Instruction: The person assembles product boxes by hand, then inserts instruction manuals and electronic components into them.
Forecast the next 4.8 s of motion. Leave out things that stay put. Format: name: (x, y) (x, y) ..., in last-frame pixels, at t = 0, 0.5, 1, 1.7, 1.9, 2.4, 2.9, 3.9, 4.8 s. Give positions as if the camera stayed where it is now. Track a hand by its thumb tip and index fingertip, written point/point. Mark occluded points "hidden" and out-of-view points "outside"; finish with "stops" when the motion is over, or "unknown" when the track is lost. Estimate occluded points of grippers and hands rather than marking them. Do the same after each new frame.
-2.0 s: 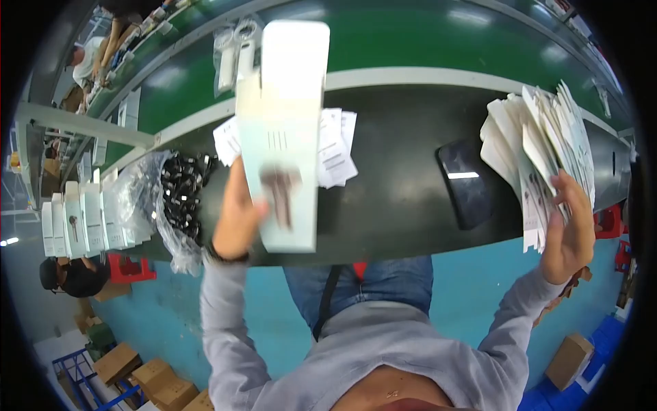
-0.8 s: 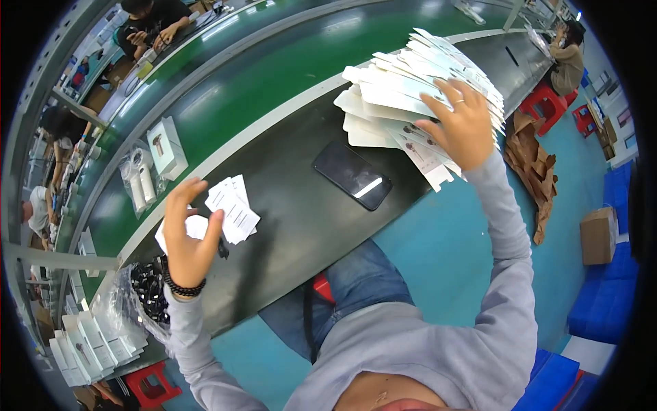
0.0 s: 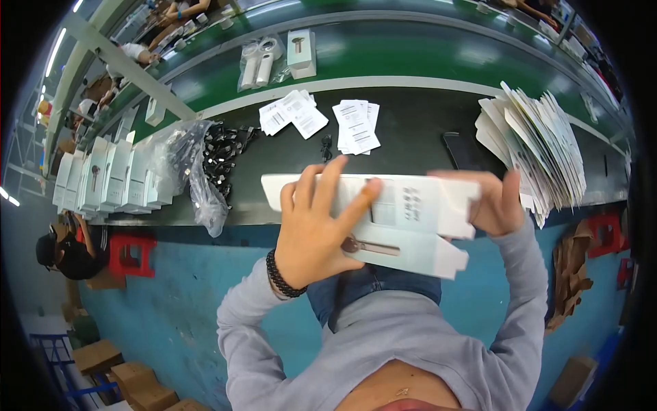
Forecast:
white and mint product box: (375, 221) (357, 240) (359, 230) (340, 202) (379, 203) (374, 227) (366, 218) (330, 255) (315, 234)
left hand: (358, 258)/(382, 187) (366, 277)/(384, 215) (363, 247)/(335, 190) (369, 237)/(315, 181) (398, 274)/(353, 193) (374, 231)/(358, 198) (364, 219)/(343, 204) (272, 309)/(227, 219) (336, 268)/(326, 233)
right hand: (513, 167)/(430, 175) (412, 230)/(397, 211) (403, 239)/(384, 203) (417, 224)/(385, 174) (374, 232)/(383, 175) (398, 234)/(389, 202) (386, 220)/(385, 196) (361, 287)/(351, 216) (375, 151)/(366, 142)

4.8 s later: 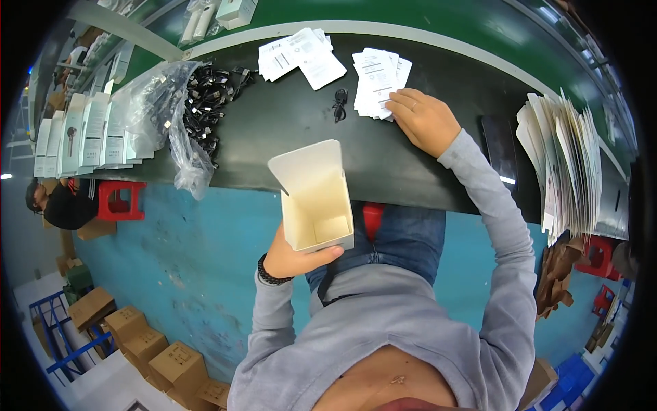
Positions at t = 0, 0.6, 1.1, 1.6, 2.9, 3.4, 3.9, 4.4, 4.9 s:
white and mint product box: (316, 209) (351, 196) (343, 207) (321, 194) outside outside stops
white and mint product box: hidden hidden hidden hidden hidden (567, 157) (404, 132) (386, 227) (381, 226)
white instruction leaflet: (377, 83) (439, 141) (338, 214) (312, 205) hidden hidden hidden hidden hidden
left hand: (337, 253)/(330, 210) (357, 239)/(333, 179) (352, 250)/(324, 190) (336, 234)/(299, 182) outside outside (439, 187)/(502, 217) (370, 272)/(396, 187) (358, 253)/(352, 187)
right hand: (400, 117)/(391, 104) (497, 128)/(485, 110) (376, 119)/(354, 98) (380, 112)/(358, 93) (598, 194)/(606, 184) (578, 204)/(582, 188) (506, 161)/(495, 123) (453, 213)/(434, 211) (437, 220)/(424, 191)

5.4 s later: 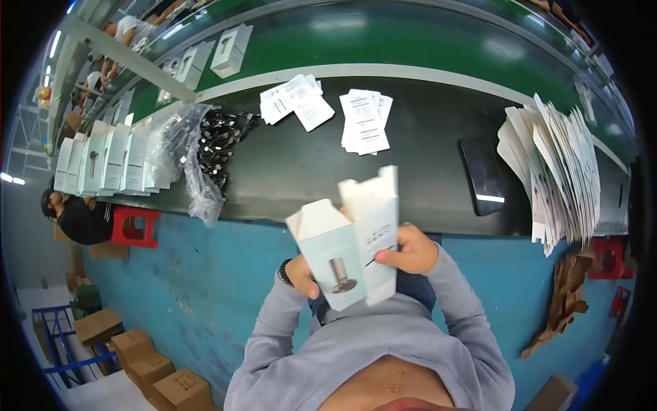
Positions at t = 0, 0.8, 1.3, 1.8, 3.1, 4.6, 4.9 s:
white and mint product box: (347, 245) (386, 243) (372, 241) (359, 243) (341, 211) (362, 213) (371, 219)
white instruction leaflet: hidden hidden (365, 123) (365, 123) (368, 122) (427, 151) (386, 193)
left hand: (328, 294)/(354, 240) (386, 277)/(382, 218) (400, 284)/(355, 235) (363, 299)/(283, 231) (333, 276)/(316, 202) (350, 265)/(334, 201) (355, 273)/(341, 207)
right hand: (374, 256)/(367, 241) (378, 272)/(397, 217) (385, 245)/(380, 233) (375, 272)/(379, 215) (382, 155)/(380, 152) (483, 139)/(472, 129) (416, 186)/(405, 173)

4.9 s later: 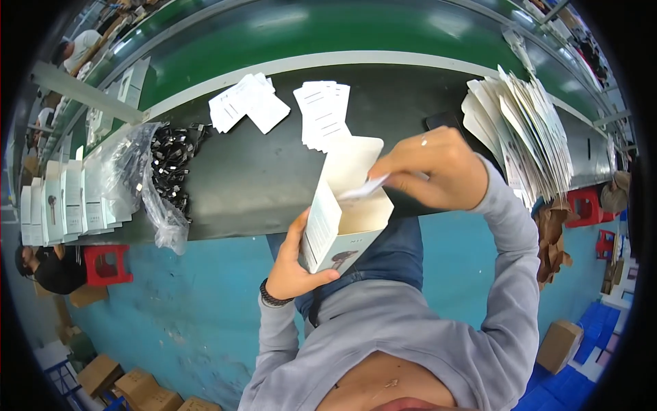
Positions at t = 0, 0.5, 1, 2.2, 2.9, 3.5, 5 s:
white and mint product box: (344, 216) (295, 230) (276, 239) (208, 37) (184, 55) stops
white and mint product box: hidden hidden hidden hidden (521, 124) (416, 178) (313, 216)
white instruction leaflet: (361, 189) (283, 241) (256, 251) hidden hidden hidden hidden
coiled black cable: (202, 134) (202, 134) (180, 141) hidden hidden hidden hidden
left hand: (340, 275)/(310, 209) (304, 280)/(273, 230) (287, 286)/(251, 244) (201, 31)/(210, 33) (171, 46)/(163, 47) (385, 205)/(461, 175) (304, 246)/(299, 149)
right hand: (392, 176)/(378, 165) (283, 116)/(271, 109) (201, 139)/(196, 132) (545, 168)/(553, 152) (540, 166)/(546, 156) (437, 143)/(417, 96) (355, 223)/(335, 172)

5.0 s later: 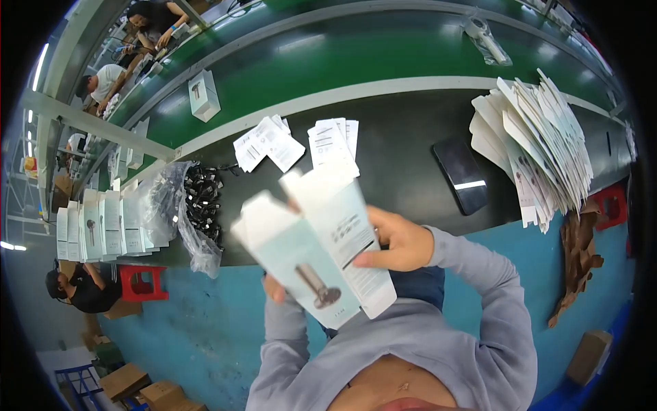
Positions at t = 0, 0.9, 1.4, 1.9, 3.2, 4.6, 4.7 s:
white and mint product box: (318, 250) (320, 256) (312, 277) (293, 297) (268, 258) (305, 261) (288, 269)
white instruction leaflet: hidden (277, 154) (277, 154) (277, 154) (281, 148) (260, 239) (281, 262)
left hand: (306, 276)/(307, 192) (322, 264)/(290, 232) (350, 321)/(276, 296) (237, 367)/(189, 298) (296, 303)/(281, 266) (314, 309)/(293, 262) (307, 313)/(285, 271)
right hand: (355, 255)/(339, 210) (325, 268)/(317, 213) (326, 274)/(315, 263) (334, 324)/(308, 255) (297, 155)/(291, 149) (272, 213)/(250, 207) (240, 187)/(222, 171)

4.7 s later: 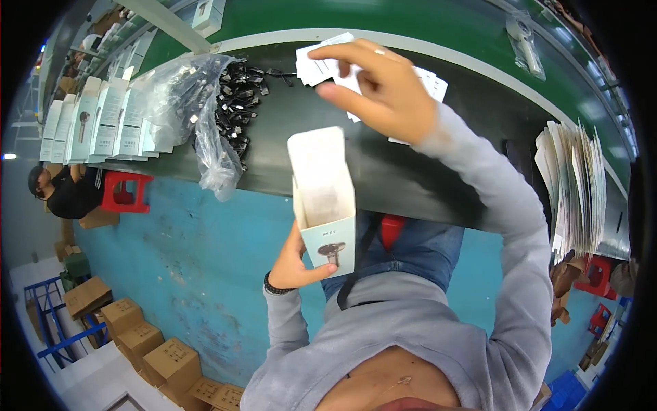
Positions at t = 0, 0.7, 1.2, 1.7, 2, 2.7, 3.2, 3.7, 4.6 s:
white and mint product box: (325, 211) (331, 223) (321, 136) outside outside stops
white and mint product box: hidden hidden hidden hidden (570, 174) (591, 175) (453, 208) (397, 239) (413, 233)
coiled black cable: (280, 75) (327, 215) hidden hidden hidden hidden hidden hidden hidden
left hand: (335, 268)/(318, 212) (327, 264)/(304, 215) (321, 202)/(297, 139) outside outside (428, 86)/(439, 33) (455, 252)/(519, 230) (400, 287)/(455, 234) (385, 293)/(398, 180)
right hand: (330, 92)/(314, 64) (369, 214)/(340, 194) (535, 233)/(529, 177) (606, 235)/(615, 223) (578, 228)/(590, 217) (596, 234)/(603, 235) (536, 245)/(519, 222) (469, 236)/(459, 200) (422, 245)/(413, 220)

